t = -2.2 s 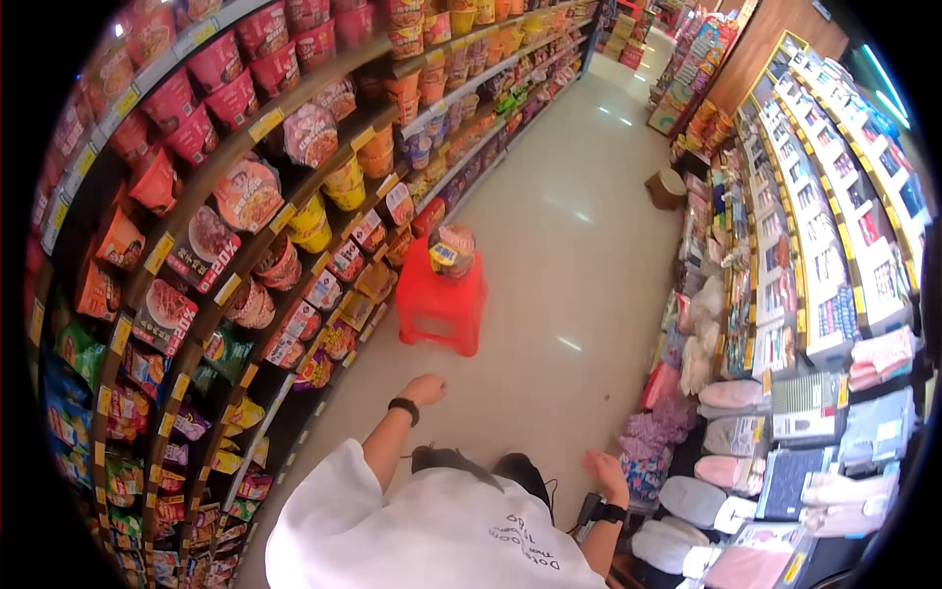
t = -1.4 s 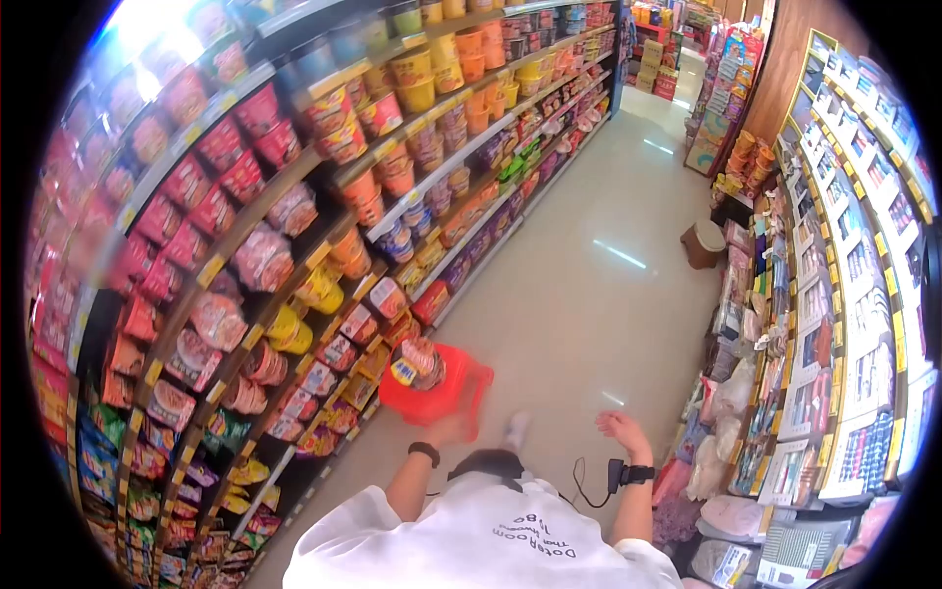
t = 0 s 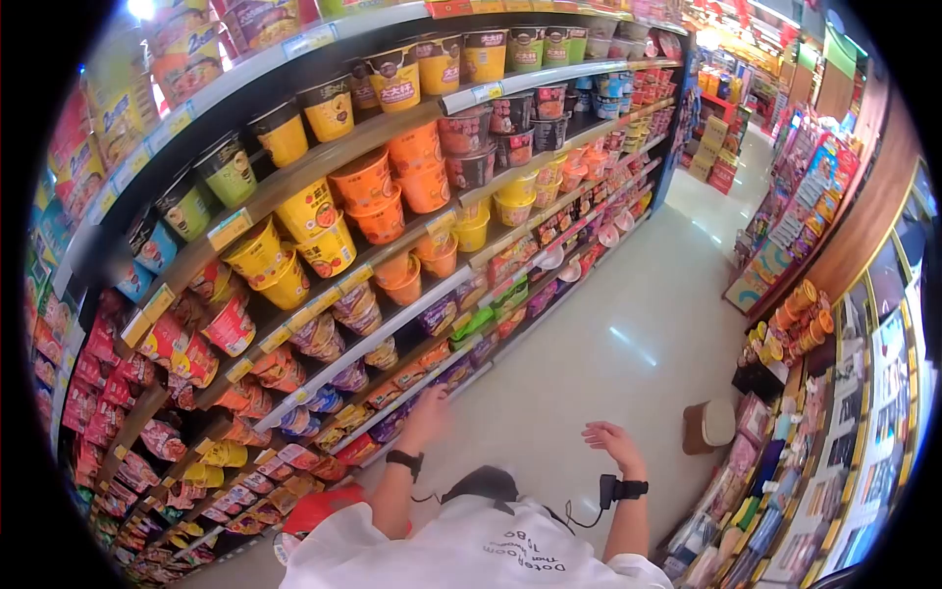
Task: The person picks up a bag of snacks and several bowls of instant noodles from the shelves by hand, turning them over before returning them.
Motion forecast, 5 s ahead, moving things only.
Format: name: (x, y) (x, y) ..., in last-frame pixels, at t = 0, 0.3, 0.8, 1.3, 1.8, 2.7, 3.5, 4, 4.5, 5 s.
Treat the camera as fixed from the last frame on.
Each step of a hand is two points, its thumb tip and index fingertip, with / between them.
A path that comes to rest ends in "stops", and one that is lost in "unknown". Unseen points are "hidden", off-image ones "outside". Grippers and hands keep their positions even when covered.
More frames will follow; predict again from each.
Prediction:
black instant noodle bowl with yellow lid label: hidden hidden hidden hidden hidden (554, 104) (554, 104) (555, 98) (555, 93) (582, 92)
left hand: (445, 405)/(446, 387) (469, 289)/(462, 265) (484, 156)/(457, 127) (487, 141)/(455, 121) (525, 134)/(521, 121) (575, 151)/(579, 146) (606, 150)/(607, 143) (576, 92)/(562, 85) (561, 94)/(544, 85) (588, 101)/(571, 83)
right hand: (597, 429)/(588, 426) (583, 324)/(573, 322) (534, 165)/(525, 153) (517, 129)/(504, 113) (575, 121)/(567, 121) (622, 134)/(615, 134) (641, 134)/(634, 134) (593, 97)/(583, 92) (561, 88)/(549, 88) (586, 95)/(573, 97)

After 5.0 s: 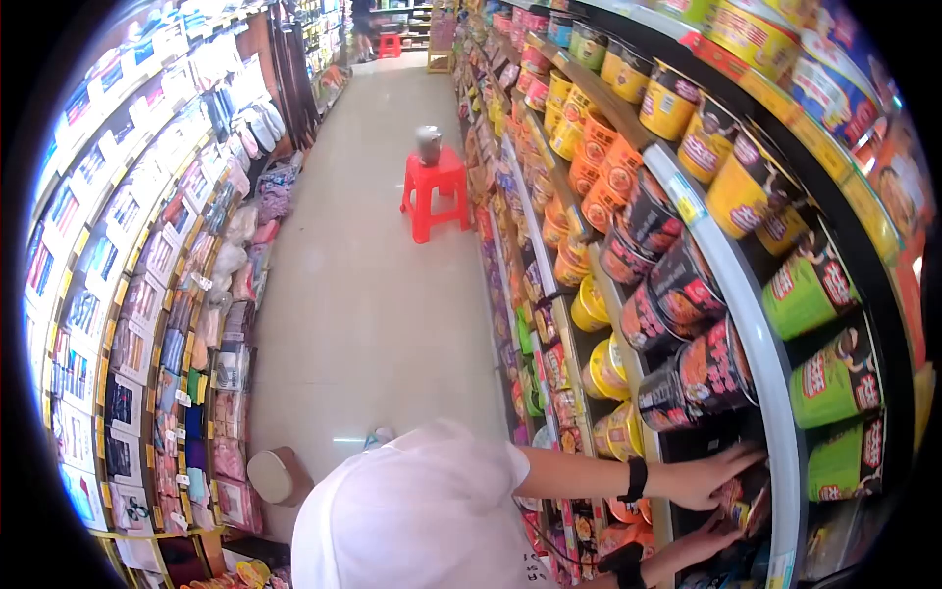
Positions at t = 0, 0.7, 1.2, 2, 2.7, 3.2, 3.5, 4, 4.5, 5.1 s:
black instant noodle bowl with yellow lid label: (743, 501) (551, 346) (426, 185) (412, 170) (426, 123) (431, 113) (431, 122) stops
left hand: (717, 496)/(761, 449) (448, 325)/(491, 272) (370, 180)/(384, 166) (392, 161)/(387, 164) (410, 115)/(407, 117) (420, 110)/(417, 112) (422, 116)/(416, 119) (421, 120)/(415, 122) (413, 119)/(412, 127) (414, 157)/(416, 163)
right hand: (739, 530)/(747, 511) (573, 422)/(605, 411) (441, 210)/(465, 215) (427, 166)/(430, 167) (436, 119)/(435, 124) (442, 105)/(440, 109) (440, 118)/(444, 121) (438, 121)/(445, 122) (442, 117)/(450, 120) (408, 188)/(411, 193)

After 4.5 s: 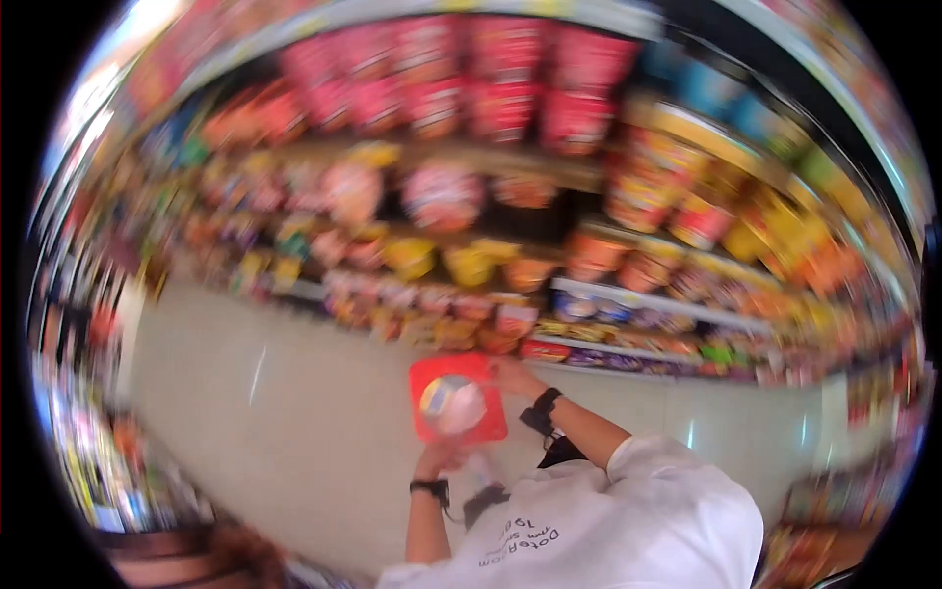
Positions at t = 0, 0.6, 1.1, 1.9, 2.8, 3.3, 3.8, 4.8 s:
black instant noodle bowl with yellow lid label: hidden hidden hidden (876, 294) (878, 295) (882, 301) (886, 307) (866, 402)
left hand: (458, 442)/(461, 442) (603, 451)/(598, 448) (743, 454)/(739, 451) (836, 388)/(834, 387) (869, 309)/(870, 296) (862, 291)/(856, 279) (876, 316)/(875, 303) (858, 425)/(856, 419)
right hand: (484, 383)/(490, 369) (707, 454)/(706, 451) (762, 513)/(760, 509) (829, 457)/(827, 454) (881, 349)/(880, 342) (878, 292)/(871, 290) (890, 315)/(882, 303) (865, 395)/(855, 387)

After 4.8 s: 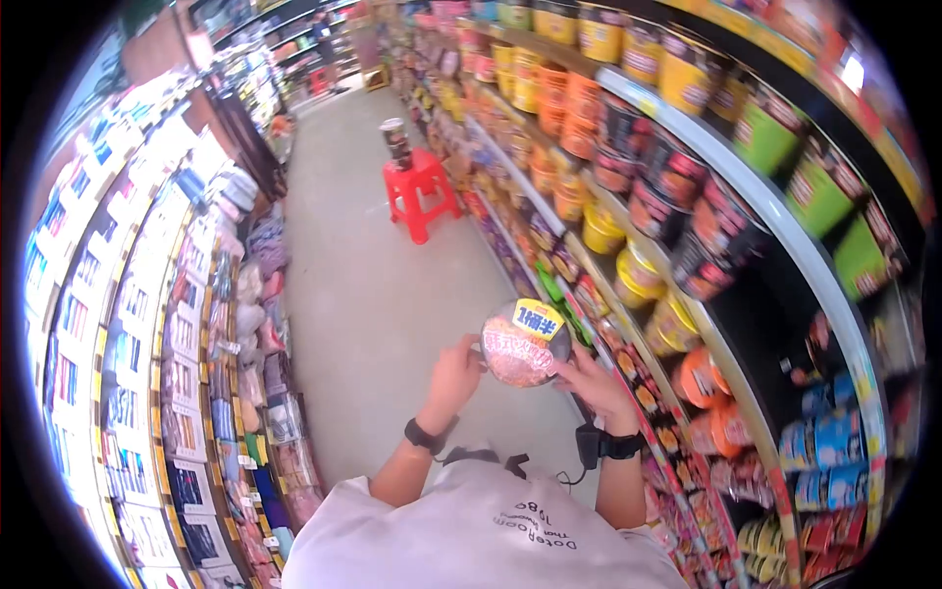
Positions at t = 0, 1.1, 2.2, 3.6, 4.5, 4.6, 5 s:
black instant noodle bowl with yellow lid label: (524, 343) (404, 174) (385, 111) (402, 100) (375, 204) (387, 223) (461, 285)
left hand: (473, 356)/(483, 344) (386, 205)/(386, 201) (370, 120)/(371, 118) (387, 102)/(397, 95) (367, 199)/(393, 197) (379, 216)/(407, 213) (454, 274)/(495, 268)
right hand: (554, 365)/(562, 342) (419, 169)/(417, 171) (402, 108)/(403, 112) (404, 108)/(416, 114) (352, 226)/(368, 241) (362, 245)/(378, 261) (419, 306)/(440, 330)

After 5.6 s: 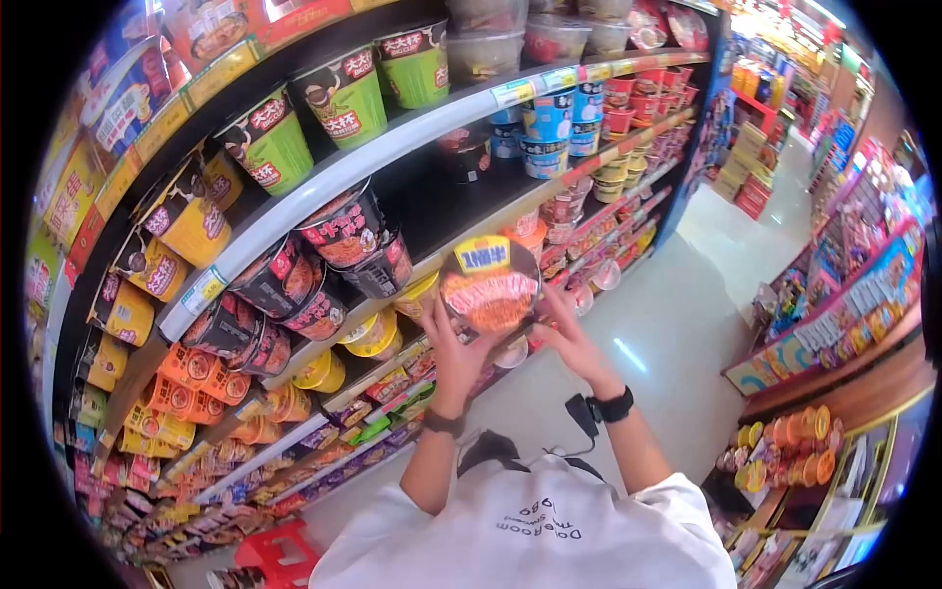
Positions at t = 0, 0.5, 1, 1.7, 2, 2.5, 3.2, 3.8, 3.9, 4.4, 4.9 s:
black instant noodle bowl with yellow lid label: (221, 580) (221, 580) (221, 580) (221, 580) (221, 580) (221, 580) (221, 580) (224, 583) (226, 584) (217, 563) (255, 519)
black instant noodle bowl with yellow lid label: (490, 286) (443, 189) (430, 189) (413, 188) stops
left hand: (498, 332)/(439, 290) (459, 214)/(424, 204) (451, 206)/(431, 191) (478, 442)/(465, 439) (474, 581)/(461, 583) outside outside outside outside (210, 576)/(198, 573) (250, 547)/(243, 530)
right hand: (536, 333)/(542, 284) (478, 216)/(479, 171) (473, 205)/(454, 197) (458, 347)/(453, 352) (416, 488)/(416, 500) (294, 549)/(300, 558) (195, 531)/(198, 536) (194, 568)/(201, 568) (196, 571)/(203, 570) (197, 558)/(202, 553) (233, 525)/(240, 517)

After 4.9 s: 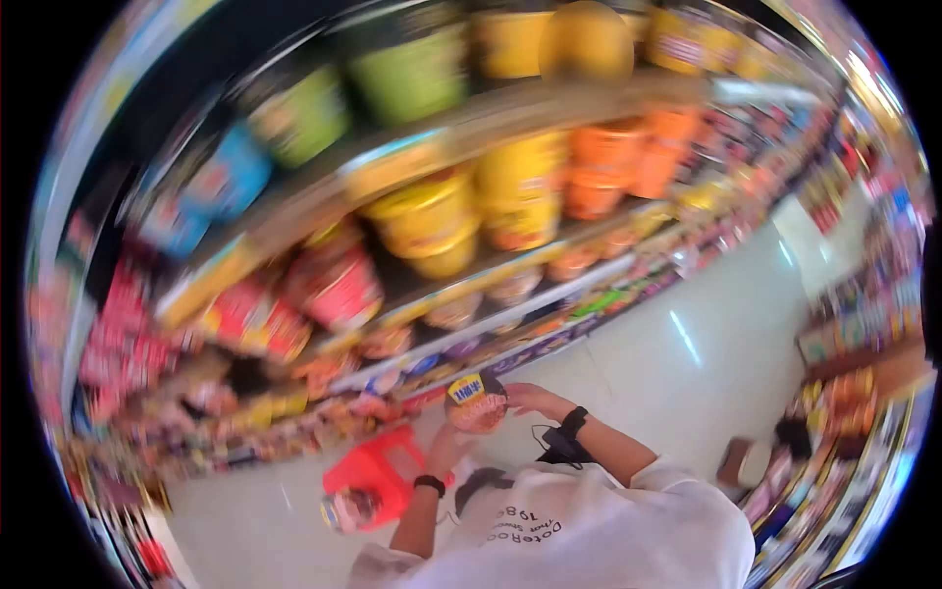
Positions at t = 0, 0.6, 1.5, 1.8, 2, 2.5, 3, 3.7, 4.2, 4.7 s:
black instant noodle bowl with yellow lid label: (475, 402) (726, 321) (784, 152) (773, 131) (764, 131) (766, 135) (766, 135) hidden hidden hidden
left hand: (476, 443)/(461, 419) (733, 339)/(732, 310) (800, 172)/(782, 148) (794, 149)/(783, 133) (786, 145)/(775, 132) (791, 162)/(783, 148) (770, 302)/(769, 299) (692, 499)/(685, 514) (527, 566)/(514, 576) (370, 540)/(361, 545)
right hand: (506, 400)/(498, 389) (762, 343)/(759, 329) (808, 169)/(809, 150) (797, 146)/(795, 125) (787, 144)/(784, 123) (790, 169)/(787, 152) (764, 294)/(755, 296) (640, 424)/(634, 430) (452, 460)/(451, 465) (364, 486)/(355, 482)

